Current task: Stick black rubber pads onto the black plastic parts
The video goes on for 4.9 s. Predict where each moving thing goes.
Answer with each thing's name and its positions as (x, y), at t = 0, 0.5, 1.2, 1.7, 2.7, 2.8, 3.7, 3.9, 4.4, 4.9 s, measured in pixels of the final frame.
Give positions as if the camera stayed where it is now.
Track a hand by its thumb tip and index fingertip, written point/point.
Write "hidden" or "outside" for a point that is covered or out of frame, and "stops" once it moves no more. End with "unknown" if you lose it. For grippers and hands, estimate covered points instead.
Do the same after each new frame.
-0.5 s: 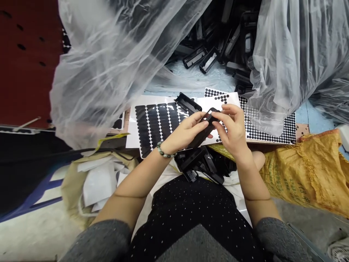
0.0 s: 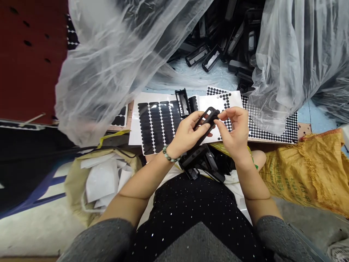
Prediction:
black plastic housing: (183, 103) (183, 103) (179, 95) (197, 111) (184, 106) (183, 107) (192, 115) (192, 116) (211, 125) hidden
black plastic housing: (212, 59) (212, 59) (212, 59) (212, 59) (212, 59) (212, 59) (212, 59) (212, 59) (212, 59) (208, 77)
oblong black rubber pad: hidden hidden hidden hidden (198, 123) (207, 117) (206, 110) (206, 111) hidden hidden
left hand: (210, 124)/(209, 118) (214, 131)/(213, 124) (176, 91)/(178, 95) (197, 111)/(199, 107) (185, 104)/(186, 104) (186, 108)/(185, 103) (197, 124)/(186, 108) (197, 125)/(186, 110) (196, 136)/(206, 116) (213, 77)/(216, 66)
right hand: (216, 121)/(223, 110) (213, 121)/(211, 112) (225, 109)/(225, 108) (203, 113)/(205, 116) (201, 121)/(203, 125) (208, 117)/(210, 121) (210, 117)/(212, 121) (211, 117)/(212, 121) (221, 119)/(217, 112) (232, 116)/(227, 114)

